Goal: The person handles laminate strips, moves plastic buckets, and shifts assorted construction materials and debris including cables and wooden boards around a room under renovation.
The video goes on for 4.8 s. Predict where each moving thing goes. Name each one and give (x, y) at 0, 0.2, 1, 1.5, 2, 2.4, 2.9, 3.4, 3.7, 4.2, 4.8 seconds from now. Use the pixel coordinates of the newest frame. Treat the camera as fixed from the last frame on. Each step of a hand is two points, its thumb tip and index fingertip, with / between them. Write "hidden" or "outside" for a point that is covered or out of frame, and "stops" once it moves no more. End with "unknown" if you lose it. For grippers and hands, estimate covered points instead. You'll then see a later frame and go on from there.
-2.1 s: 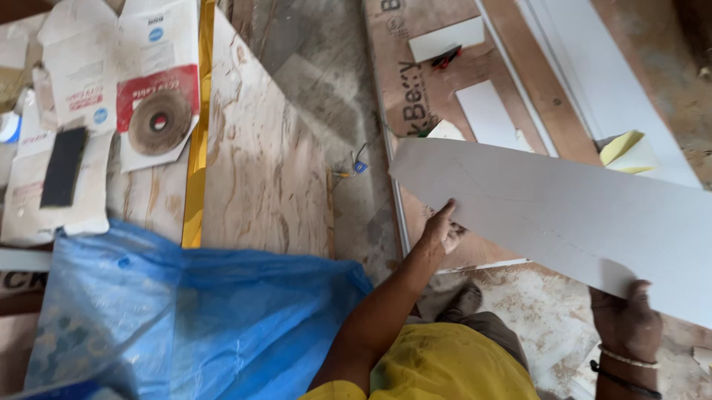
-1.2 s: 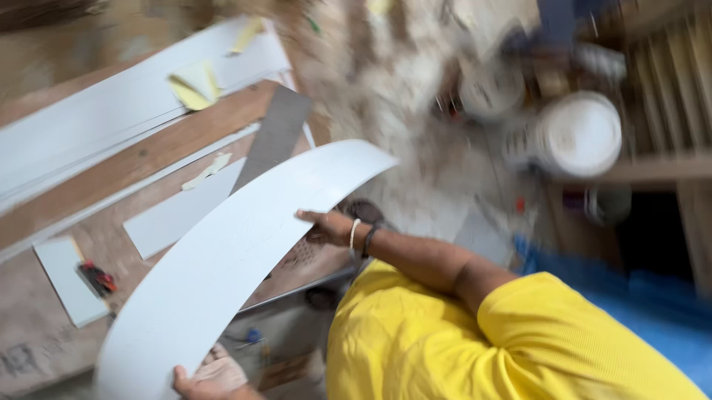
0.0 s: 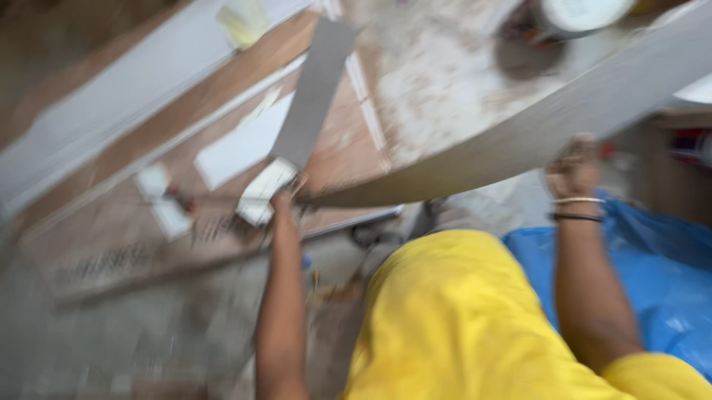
long laminate strip, white on one side and grey on the other: (451, 170) (462, 156) (502, 105) (497, 100) (505, 46) (464, 67) (430, 79) (419, 64) stops
white plastic adhesive bucket with brown label: (667, 71) (667, 71) (667, 71) (667, 71) (667, 71) (667, 71) (648, 65) (667, 79) (667, 80) (630, 95) (571, 114)
round white bucket lid: outside outside outside outside outside outside outside outside outside (692, 64) (616, 100)
left hand: (290, 186)/(291, 184) (290, 176)/(286, 183) (385, 191)/(383, 188) (467, 129)/(453, 86) (524, 18)/outside (498, 4)/(478, 12) (487, 8)/(469, 21) (532, 13)/(517, 9) (647, 77)/(611, 72) (605, 90)/(590, 88) (532, 117)/(523, 108)
right hand: (594, 128)/(580, 132) (597, 132)/(583, 121) (566, 130)/(560, 128) (531, 129)/(517, 149) (556, 72)/(536, 90) (596, 92)/(590, 92) (675, 121)/(646, 132) (704, 115)/(692, 120) (708, 106)/(686, 116) (642, 132)/(625, 140) (581, 172)/(581, 179)

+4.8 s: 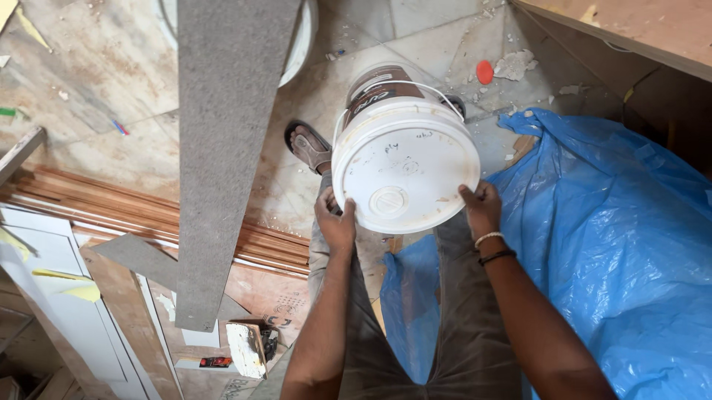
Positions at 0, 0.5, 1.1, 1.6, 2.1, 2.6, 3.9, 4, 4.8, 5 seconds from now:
white plastic adhesive bucket with brown label: (395, 122) (397, 123) (398, 136) (387, 170) (387, 170) (387, 170) hidden hidden hidden hidden
round white bucket lid: (407, 172) (407, 170) (417, 194) outside (689, 111) outside outside outside outside outside
left hand: (351, 200)/(334, 190) (349, 193)/(335, 190) (342, 205)/(332, 205) (355, 284)/(339, 263) outside outside outside outside outside outside
right hand: (459, 187)/(467, 187) (466, 180)/(475, 178) (489, 188)/(500, 194) (560, 111)/(558, 116) (547, 269)/(540, 263) outside outside outside outside outside

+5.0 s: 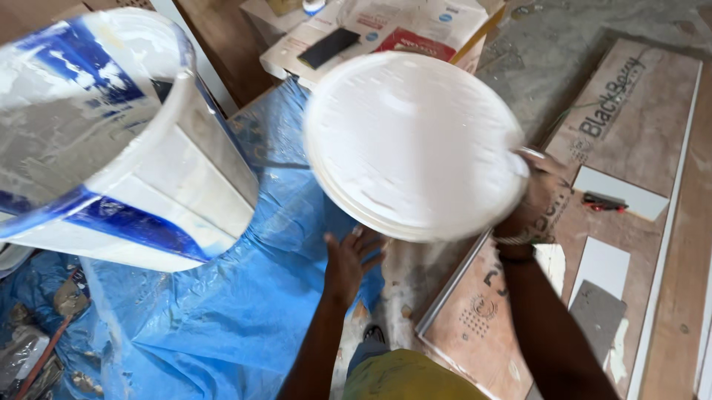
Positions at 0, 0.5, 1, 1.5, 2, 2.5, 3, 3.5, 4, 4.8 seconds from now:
round white bucket lid: (415, 144) (327, 114) (321, 62) stops
left hand: (327, 238)/(366, 226) (333, 270)/(361, 273) (411, 236)/(423, 245) (459, 159)/(465, 169) (443, 126)/(444, 136) (463, 87)/(460, 99) (479, 25)/(473, 38) outside outside outside
right hand: (500, 164)/(510, 150) (398, 132)/(397, 105) (514, 296)/(517, 282) (553, 152)/(549, 152) outside (459, 59)/(456, 66) (523, 21)/(516, 26) outside outside outside

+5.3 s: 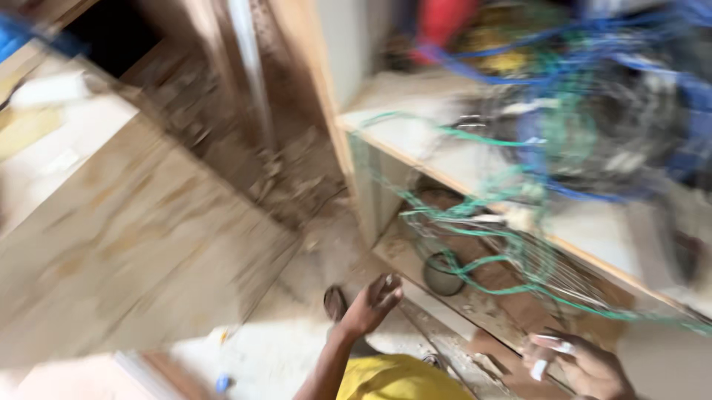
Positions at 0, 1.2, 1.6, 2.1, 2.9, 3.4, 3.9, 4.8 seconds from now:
left hand: (397, 292)/(395, 284) (244, 195)/(239, 193) (234, 108)/(241, 119) (174, 87)/(179, 95) (101, 94)/(102, 111) (136, 117)/(149, 140) (197, 142)/(215, 167) (225, 261)/(228, 267)
right hand: (548, 369)/(526, 319) (180, 79)/(178, 73) (205, 44)/(206, 50) (193, 49)/(194, 58) (36, 74)/(27, 83) (65, 110)/(68, 123) (187, 118)/(194, 141) (231, 157)/(224, 198)

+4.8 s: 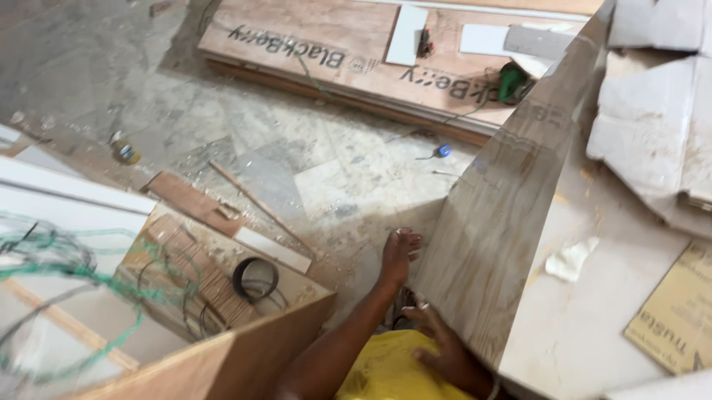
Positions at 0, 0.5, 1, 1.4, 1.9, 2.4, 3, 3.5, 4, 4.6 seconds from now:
left hand: (404, 231)/(413, 232) (437, 194)/(442, 209) (263, 60)/(282, 69) (208, 82)/(222, 87) (102, 71)/(122, 74) outside outside outside outside outside
right hand: (413, 354)/(419, 300) (430, 250)/(458, 240) (282, 45)/(287, 32) (157, 31)/(151, 35) (88, 57)/(89, 78) outside outside outside outside outside

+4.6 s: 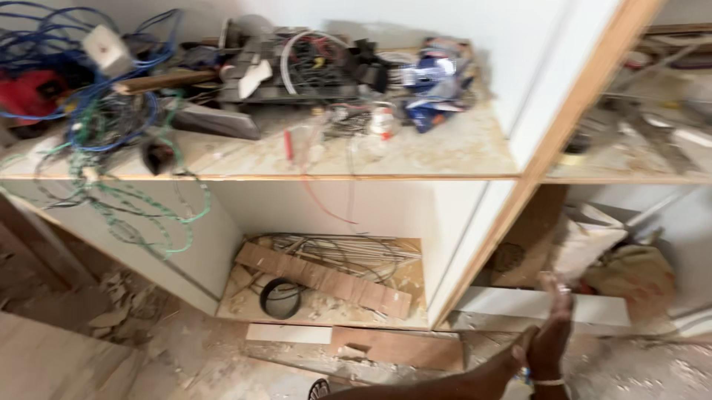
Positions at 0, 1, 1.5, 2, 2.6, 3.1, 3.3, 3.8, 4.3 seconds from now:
left hand: (517, 344)/(538, 331) (243, 246)/(305, 227) (334, 284)/(369, 293) (497, 385)/(485, 368) outside outside outside outside outside
right hand: (576, 332)/(558, 289) (271, 253)/(295, 207) (328, 264)/(333, 270) (496, 356)/(473, 351) outside outside outside outside outside

